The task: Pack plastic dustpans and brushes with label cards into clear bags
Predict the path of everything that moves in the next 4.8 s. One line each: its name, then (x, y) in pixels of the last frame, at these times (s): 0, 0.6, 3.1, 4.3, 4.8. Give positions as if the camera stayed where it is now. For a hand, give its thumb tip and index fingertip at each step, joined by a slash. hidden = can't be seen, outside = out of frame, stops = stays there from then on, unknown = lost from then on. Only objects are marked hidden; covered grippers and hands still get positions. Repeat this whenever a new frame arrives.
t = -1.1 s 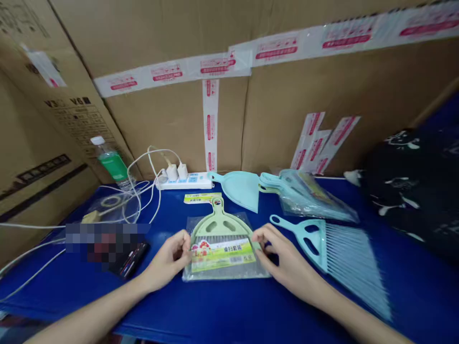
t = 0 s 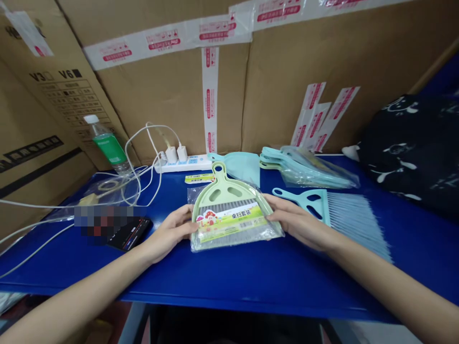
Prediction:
bagged green dustpan and brush set: (229, 213) (229, 214) (313, 161) (317, 164) (317, 164)
light blue dustpan: (243, 167) (243, 167) (243, 167) (235, 190) (231, 220)
left hand: (204, 224)/(206, 213) (205, 226)/(206, 213) (218, 250)/(219, 254) (251, 223)/(249, 223) (242, 267)/(255, 259)
right hand: (261, 218)/(241, 194) (261, 229)/(238, 201) (296, 154)/(296, 150) (280, 197)/(268, 188) (286, 196)/(269, 193)

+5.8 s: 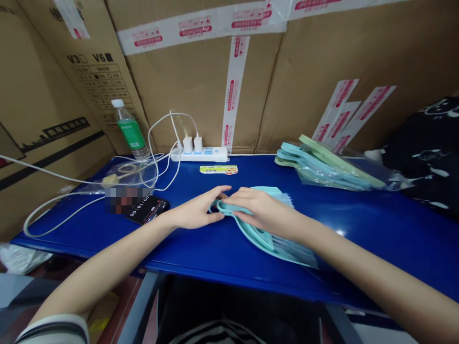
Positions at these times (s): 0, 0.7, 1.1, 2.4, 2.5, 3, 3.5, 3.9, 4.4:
light blue dustpan: (269, 229) (266, 229) (267, 228) (261, 223) (258, 222) (244, 222) stops
light blue hand brush: (267, 218) (263, 224) (263, 223) (256, 220) (252, 219) (240, 218) stops
yellow printed label card: (219, 169) (219, 169) (219, 169) (219, 169) (219, 169) (219, 169) (216, 169) (238, 163) (266, 196)
left hand: (222, 215)/(234, 189) (225, 204)/(234, 199) (229, 202)/(233, 202) (219, 205)/(227, 206) (215, 204)/(223, 206) (206, 204)/(209, 209) stops
right hand: (232, 211)/(217, 209) (239, 216)/(222, 201) (240, 227)/(224, 200) (244, 209)/(236, 186) (249, 202)/(241, 183) (255, 179)/(241, 176) (222, 175)/(221, 168) (239, 169)/(235, 159) (267, 194)/(247, 184)

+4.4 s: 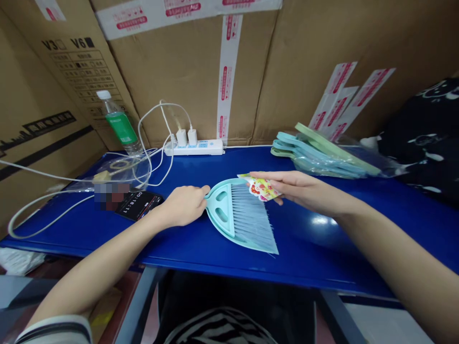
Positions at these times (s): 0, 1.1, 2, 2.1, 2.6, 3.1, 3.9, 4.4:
yellow printed label card: (260, 186) (258, 209) (254, 216) stops
right hand: (262, 185)/(242, 176) (267, 213)/(248, 218) (252, 227)/(236, 188) (251, 228)/(236, 188) (251, 229)/(235, 185) (244, 238)/(231, 191) (244, 242)/(228, 190) (245, 243)/(230, 192)

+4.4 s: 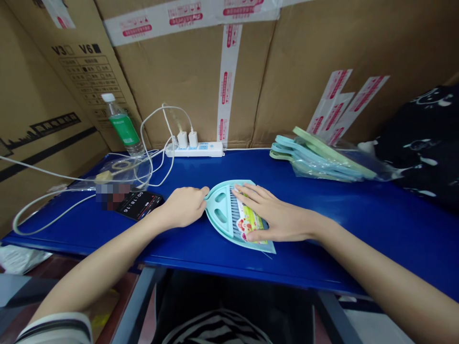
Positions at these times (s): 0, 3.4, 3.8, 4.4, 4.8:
light blue dustpan: (238, 214) (259, 215) (266, 207) (281, 203) (266, 213)
light blue hand brush: (233, 212) (252, 211) (261, 203) (274, 198) (259, 209)
yellow printed label card: (250, 215) (274, 216) (282, 208) (299, 204) (280, 214)
clear plastic bag: (116, 173) (101, 181) (154, 184) (194, 198) (205, 204)
left hand: (201, 200)/(202, 203) (146, 176)/(139, 183) (167, 167)/(156, 177) (202, 187)/(203, 192) (214, 190)/(212, 196)
right hand: (242, 243)/(229, 194) (267, 177)/(262, 189) (276, 170)/(272, 181) (287, 166)/(288, 178) (274, 175)/(272, 187)

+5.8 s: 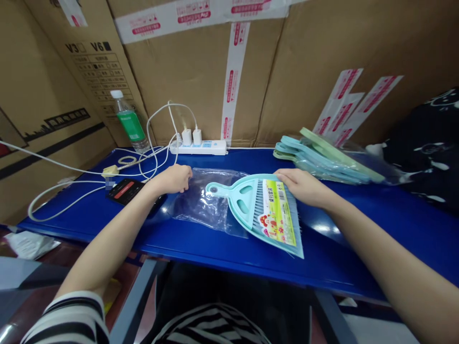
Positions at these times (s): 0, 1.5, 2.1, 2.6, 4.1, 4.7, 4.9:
light blue dustpan: (263, 211) (248, 208) (245, 200) (243, 197) (235, 193) stops
light blue hand brush: (257, 207) (243, 204) (240, 197) (237, 194) (231, 190) stops
yellow printed label card: (278, 212) (258, 209) (255, 202) stops
clear plastic bag: (212, 201) (224, 204) (226, 197) (227, 196) (237, 197) stops
left hand: (183, 180)/(190, 181) (199, 182)/(195, 194) (195, 181)/(191, 193) (193, 180)/(189, 193) (187, 174)/(187, 184) stops
right hand: (274, 175)/(272, 186) (267, 174)/(256, 178) (266, 174)/(259, 173) (264, 182)/(260, 167) (257, 196)/(254, 189) (252, 198)/(248, 183) (249, 201)/(246, 183)

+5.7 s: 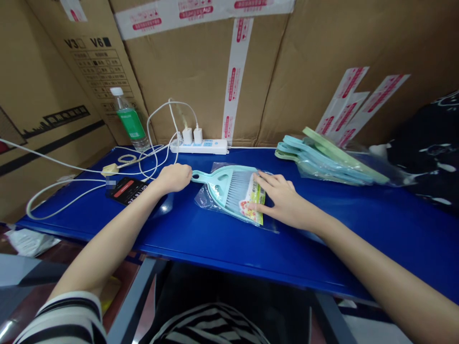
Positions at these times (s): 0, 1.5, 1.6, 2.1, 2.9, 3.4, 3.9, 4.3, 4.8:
yellow printed label card: (255, 201) (246, 197) (247, 196) (245, 195) (240, 192) (239, 192) (239, 198) (234, 199) (239, 199)
clear plastic bag: (239, 197) (239, 197) (239, 197) (239, 196) (239, 197) (243, 196) (245, 205) (240, 207) (241, 208)
left hand: (187, 174)/(187, 185) (188, 173)/(186, 181) (188, 173)/(186, 181) (187, 173)/(186, 180) (186, 171)/(184, 179) (218, 193)/(222, 190) (214, 190)/(218, 193) (209, 177)/(215, 184) (226, 201)/(226, 186)
right hand: (245, 204)/(244, 176) (235, 201)/(232, 179) (238, 197)/(233, 177) (243, 194)/(236, 177) (261, 196)/(253, 178) (263, 179)/(254, 169) (281, 190)/(264, 177) (268, 202)/(269, 200) (265, 214)/(274, 212)

